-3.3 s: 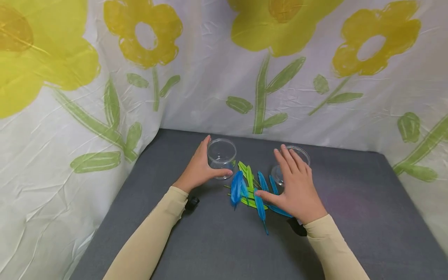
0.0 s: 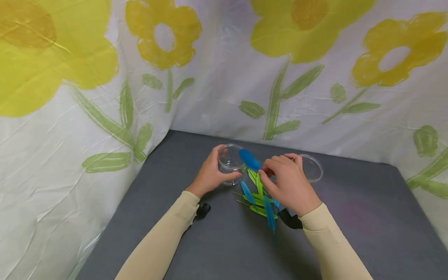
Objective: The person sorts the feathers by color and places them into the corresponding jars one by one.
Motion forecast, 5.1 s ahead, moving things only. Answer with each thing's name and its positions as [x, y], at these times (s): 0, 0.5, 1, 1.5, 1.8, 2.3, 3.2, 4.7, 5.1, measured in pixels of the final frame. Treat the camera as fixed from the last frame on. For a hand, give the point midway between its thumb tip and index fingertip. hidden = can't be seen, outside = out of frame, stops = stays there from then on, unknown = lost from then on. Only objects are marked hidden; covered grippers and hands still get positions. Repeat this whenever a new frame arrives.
broad dark blue feather: [250, 160] [237, 158] [227, 169] stops
small light blue feather: [247, 192] [247, 192] [247, 192] [247, 192] [247, 192] [247, 192] [249, 190] [245, 162] [243, 157]
right hand: [258, 175] [242, 171] [240, 171] [252, 190] [254, 203] [251, 212] [256, 208] [255, 183] [251, 175]

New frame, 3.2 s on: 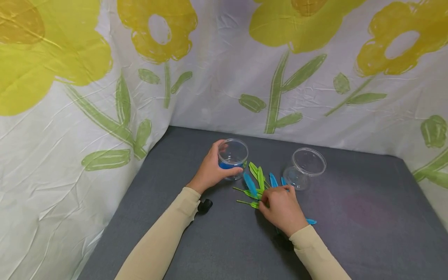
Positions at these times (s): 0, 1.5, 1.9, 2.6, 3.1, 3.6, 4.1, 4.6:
small light blue feather: [251, 185] [245, 157] [242, 152] [234, 148] [235, 149] [236, 151] [233, 159] [233, 159]
right hand: [258, 204] [256, 178] [252, 170] [243, 163] [243, 163] [243, 163] [237, 152] [251, 174]

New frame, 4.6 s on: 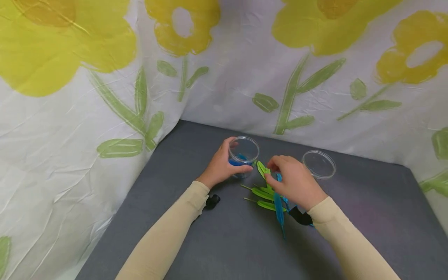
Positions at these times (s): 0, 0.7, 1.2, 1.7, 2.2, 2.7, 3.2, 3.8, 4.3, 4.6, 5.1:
long light blue feather: [279, 210] [279, 210] [277, 208] [280, 206] [275, 208] [272, 183] [260, 153] [243, 151] [239, 160] hidden hidden
right hand: [262, 173] [280, 232] [283, 231] [288, 228] [288, 224] [290, 198] [275, 164] [252, 156] [251, 152] [265, 166] [282, 200]

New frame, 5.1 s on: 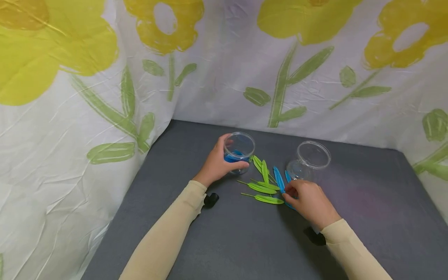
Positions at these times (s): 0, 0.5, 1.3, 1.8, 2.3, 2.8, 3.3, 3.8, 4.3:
light blue feather: [279, 180] [279, 180] [278, 182] [276, 181] [273, 173] [256, 151] [245, 148] [239, 146] [238, 155]
right hand: [279, 194] [281, 199] [285, 198] [287, 196] [287, 187] [275, 159] [259, 150] [250, 148] [254, 153]

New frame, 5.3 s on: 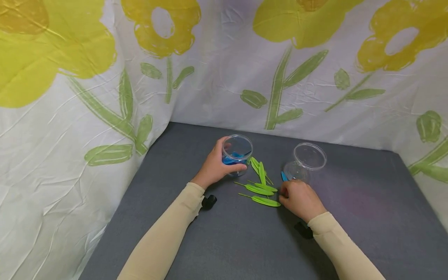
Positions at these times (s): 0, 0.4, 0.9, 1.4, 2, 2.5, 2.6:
curved light blue feather: hidden hidden [294, 203] [291, 194] [261, 158] [248, 146] [246, 146]
right hand: [277, 196] [278, 197] [278, 195] [270, 174] [247, 139] [235, 124] [235, 124]

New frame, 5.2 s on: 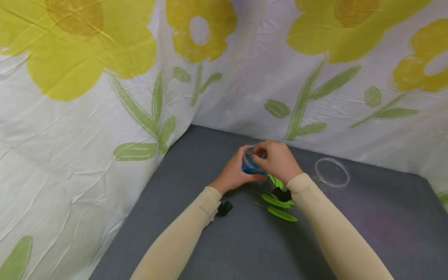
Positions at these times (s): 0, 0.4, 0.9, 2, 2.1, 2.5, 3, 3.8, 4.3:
slim light blue feather: hidden hidden [306, 193] [298, 199] [298, 198] [290, 188] [276, 161] [258, 163] [255, 163]
right hand: [249, 156] [270, 166] [300, 199] [310, 216] [311, 214] [306, 200] [294, 170] [270, 165] unknown

